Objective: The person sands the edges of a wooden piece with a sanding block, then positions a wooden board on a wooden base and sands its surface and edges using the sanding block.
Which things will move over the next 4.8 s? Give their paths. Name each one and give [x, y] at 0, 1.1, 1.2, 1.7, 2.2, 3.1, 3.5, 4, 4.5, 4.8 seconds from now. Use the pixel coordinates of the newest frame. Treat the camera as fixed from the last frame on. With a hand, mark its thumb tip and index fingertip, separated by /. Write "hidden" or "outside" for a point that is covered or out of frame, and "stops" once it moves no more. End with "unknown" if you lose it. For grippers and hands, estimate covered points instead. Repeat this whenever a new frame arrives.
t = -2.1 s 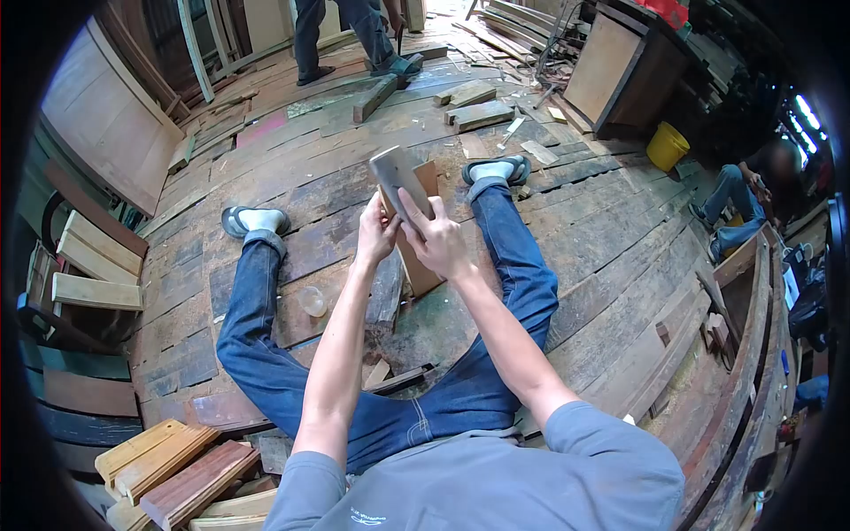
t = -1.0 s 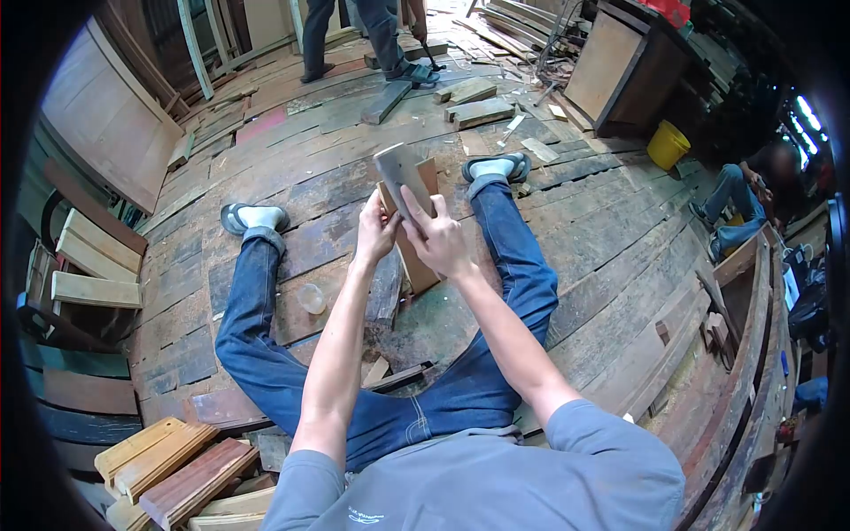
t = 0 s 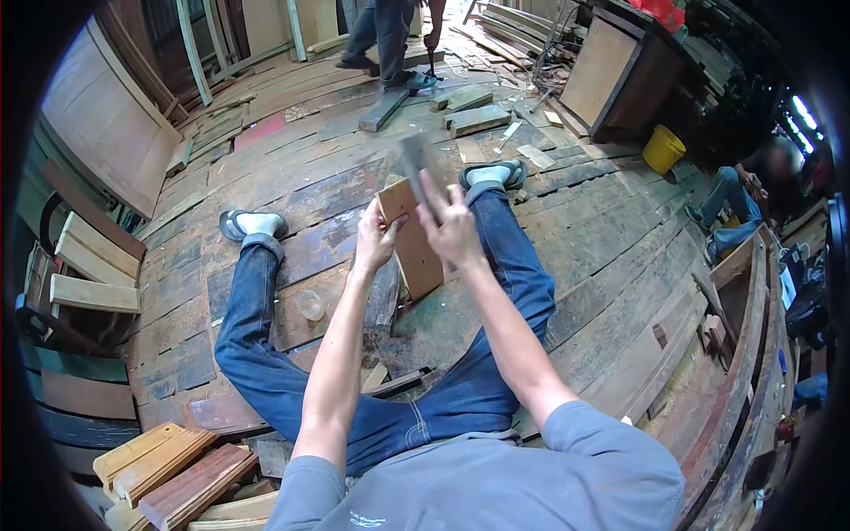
gray sanding block: [429, 195] [449, 205] [457, 205] [447, 213] [446, 205] stops
left hand: [403, 218]/[396, 196] [395, 212]/[384, 197] [395, 209]/[383, 194] [398, 200]/[388, 189] [392, 199]/[389, 192] [400, 196]/[394, 189] [401, 193]/[396, 188] [405, 194]/[402, 187] [411, 193]/[406, 187] [414, 186]/[407, 183]
right hand: [422, 208]/[423, 173] [437, 220]/[447, 183] [448, 215]/[467, 179] [432, 217]/[445, 205] [431, 220]/[443, 204] stops

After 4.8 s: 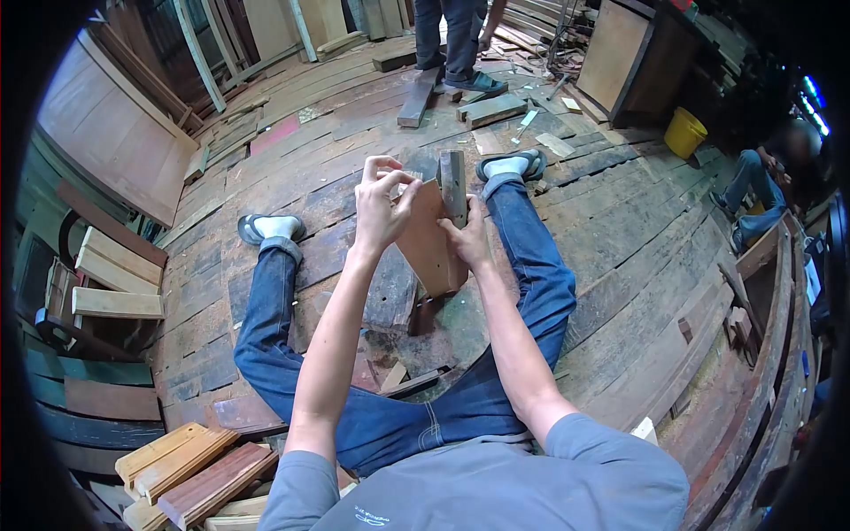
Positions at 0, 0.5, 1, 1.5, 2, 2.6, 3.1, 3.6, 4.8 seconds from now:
left hand: [420, 186]/[413, 183] [426, 186]/[417, 184] [435, 185]/[424, 180] [430, 183]/[424, 178] [396, 181]/[387, 176] [392, 202]/[388, 194] [388, 209]/[386, 199] [385, 203]/[382, 197] [411, 195]/[405, 189]

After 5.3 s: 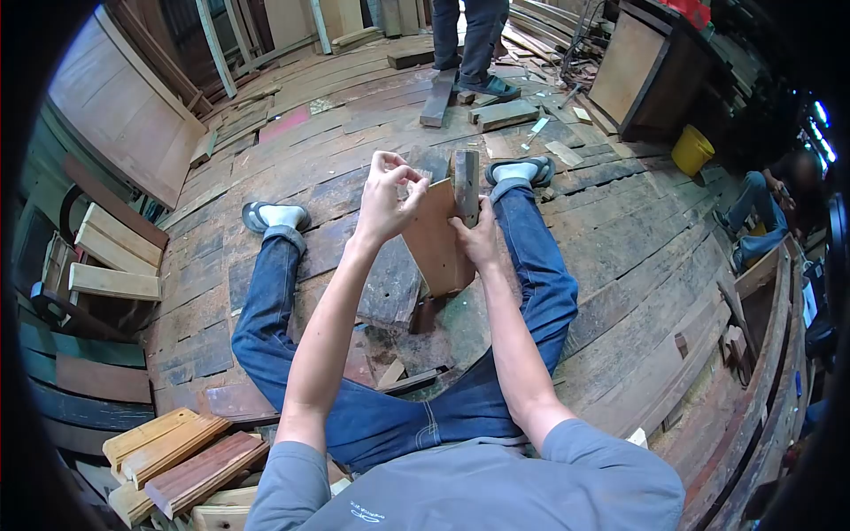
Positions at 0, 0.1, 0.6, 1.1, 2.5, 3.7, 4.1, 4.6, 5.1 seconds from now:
gray sanding block: [466, 199] [467, 200] [468, 200] [468, 201] [471, 191] [436, 213] [440, 215] [446, 212] [431, 216]
left hand: [426, 185]/[418, 179] [427, 190]/[419, 184] [430, 191]/[424, 185] [443, 184]/[436, 177] [426, 233]/[428, 210] [421, 226]/[424, 210] [417, 224]/[418, 205] [410, 222]/[414, 205] [410, 224]/[412, 201]
right hand: [449, 218]/[467, 201] [449, 218]/[466, 201] [451, 218]/[469, 202] [449, 219]/[465, 203] [468, 222]/[470, 164] [436, 236]/[435, 193] [440, 240]/[439, 200] [439, 234]/[447, 193] [431, 243]/[429, 202]

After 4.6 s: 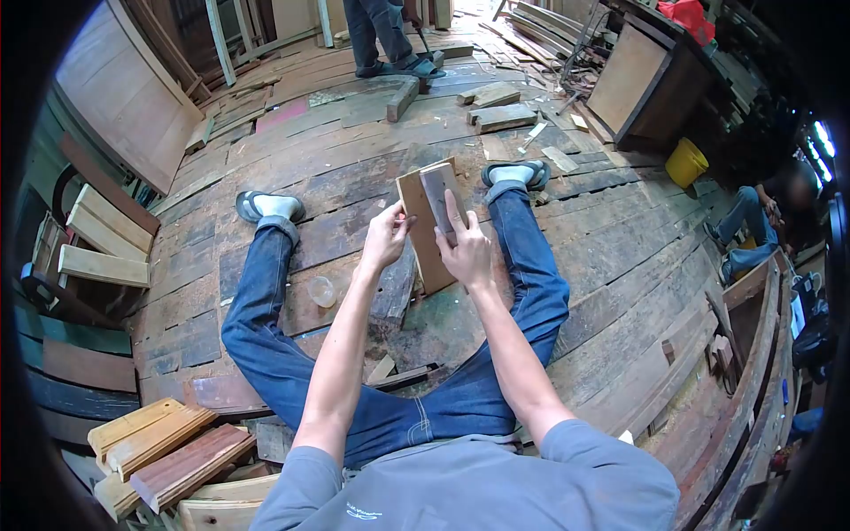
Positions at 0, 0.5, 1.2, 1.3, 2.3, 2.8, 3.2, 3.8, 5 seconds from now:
light wooden board: [425, 230] [424, 231] [437, 226] [435, 226] [436, 225] [437, 240] [405, 276] [395, 285] hidden
gray sanding block: [446, 208] [432, 212] [472, 213] [463, 219] [467, 217] [483, 222] [446, 262] [435, 274] [414, 268]
left hand: [409, 217]/[414, 201] [408, 220]/[411, 197] [433, 194]/[421, 188] [432, 186]/[419, 184] [423, 229]/[421, 222] [421, 199]/[419, 209] [404, 231]/[399, 239] [386, 250]/[371, 245] unknown
right hand: [438, 231]/[449, 190] [429, 239]/[431, 197] [458, 210]/[490, 183] [453, 216]/[479, 188] [454, 218]/[467, 195] [470, 219]/[483, 193] [434, 262]/[453, 228] [430, 283]/[438, 245] [421, 284]/[407, 253]

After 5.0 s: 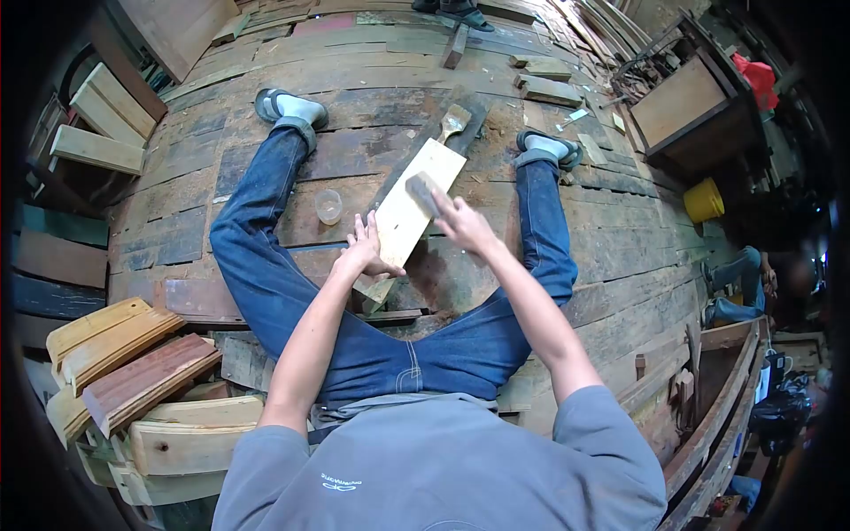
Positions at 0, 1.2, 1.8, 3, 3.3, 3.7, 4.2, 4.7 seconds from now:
gray sanding block: [436, 206] [446, 174] [445, 207] [460, 180] [436, 228] [455, 188] [434, 231] [453, 192]
right hand: [438, 224]/[434, 189] [433, 178]/[454, 157] [433, 213]/[459, 192] [448, 181]/[471, 164] [423, 236]/[451, 208] [444, 189]/[468, 168] [420, 239]/[448, 211] [440, 192]/[464, 171]

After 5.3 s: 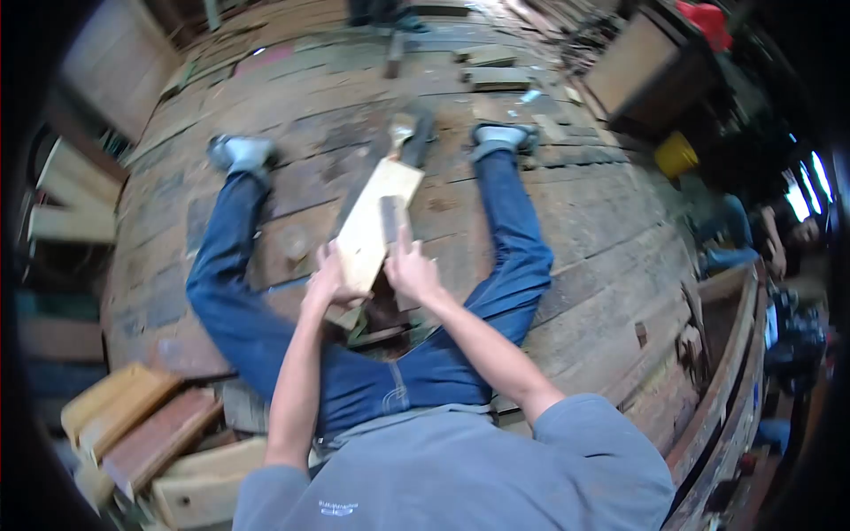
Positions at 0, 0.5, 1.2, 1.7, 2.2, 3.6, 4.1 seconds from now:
gray sanding block: [398, 244] [405, 235] [403, 200] [404, 210] [397, 206] [395, 183] [403, 174]
left hand: [367, 301]/[334, 241] [371, 236]/[347, 187] [372, 211]/[357, 191] stops
right hand: [390, 261]/[408, 226] [402, 265]/[426, 221] [401, 225]/[409, 191] [399, 237]/[408, 205] [393, 234]/[401, 200] [391, 207]/[399, 175] [398, 194]/[407, 165]

